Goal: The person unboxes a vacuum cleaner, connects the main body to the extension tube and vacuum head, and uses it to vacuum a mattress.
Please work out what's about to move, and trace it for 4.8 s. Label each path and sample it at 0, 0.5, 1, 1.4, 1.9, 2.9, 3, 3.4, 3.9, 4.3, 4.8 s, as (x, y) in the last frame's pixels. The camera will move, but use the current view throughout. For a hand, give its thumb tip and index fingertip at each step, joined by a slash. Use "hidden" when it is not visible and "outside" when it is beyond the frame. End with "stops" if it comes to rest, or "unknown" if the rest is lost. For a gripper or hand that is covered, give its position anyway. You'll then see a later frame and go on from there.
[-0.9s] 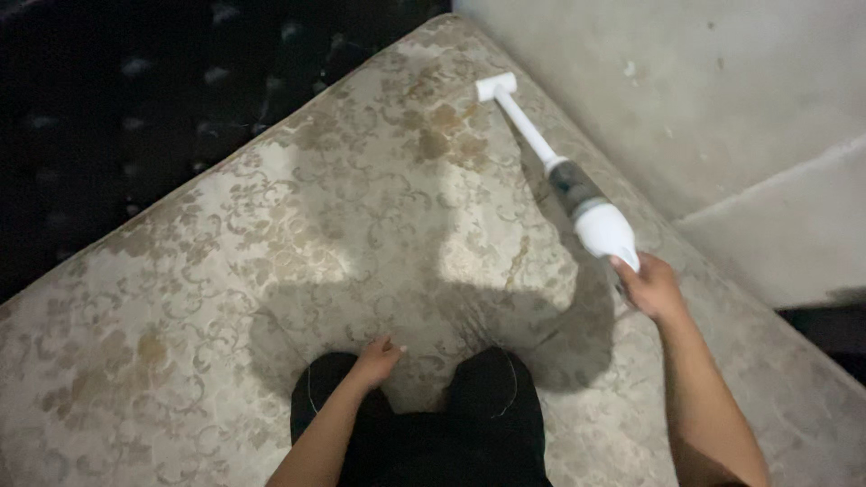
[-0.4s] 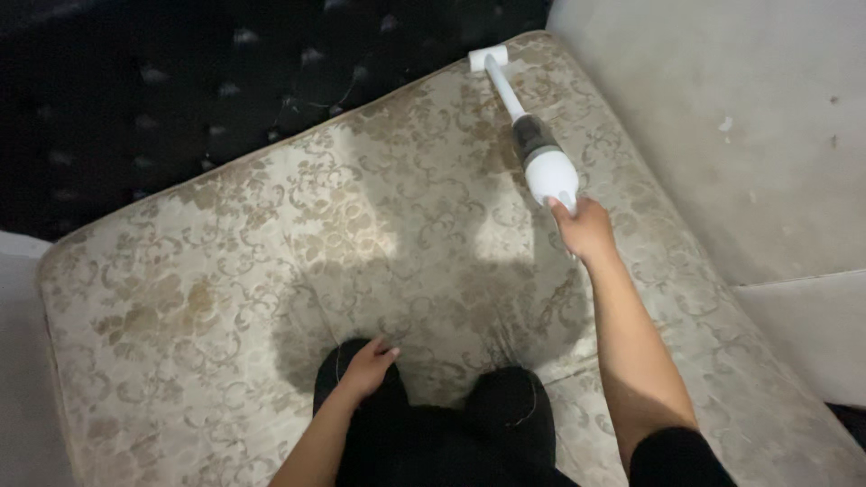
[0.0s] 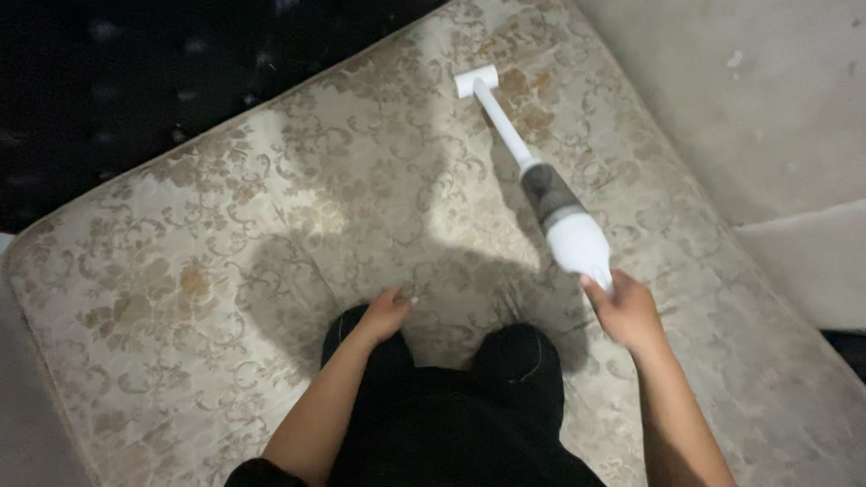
white handheld vacuum cleaner: (548, 192) (582, 338) (487, 171) (455, 180) (538, 383) (396, 138) (398, 146) (445, 274) (529, 438) (481, 367) (408, 271)
left hand: (416, 298)/(404, 283) (414, 318)/(404, 300) (341, 336)/(334, 322) (324, 342)/(318, 330) (373, 344)/(369, 323) (378, 203)/(364, 157) (384, 203)/(385, 141) (429, 301)/(454, 242) (500, 462)/(529, 404) (464, 381)/(481, 334) (408, 293)/(403, 236)
right hand: (585, 279)/(599, 282) (627, 444)/(637, 440) (529, 239)/(547, 251) (492, 247)/(507, 261) outside (432, 211)/(457, 215) (430, 225)/(457, 233) (476, 366)/(496, 366) outside (527, 480)/(545, 461) (456, 358)/(468, 347)

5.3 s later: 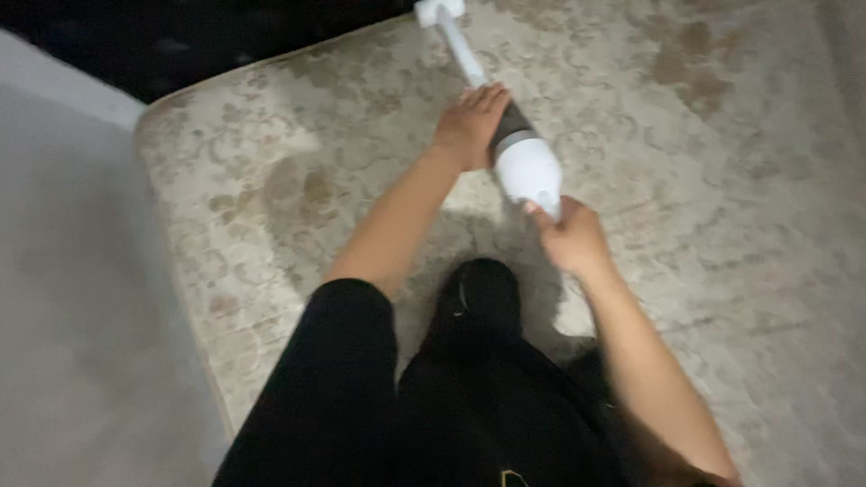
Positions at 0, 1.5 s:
white handheld vacuum cleaner: (505, 119) (458, 190)
left hand: (489, 155)/(503, 88) (452, 206)/(468, 154)
right hand: (532, 206)/(548, 216) (487, 274)/(502, 270)

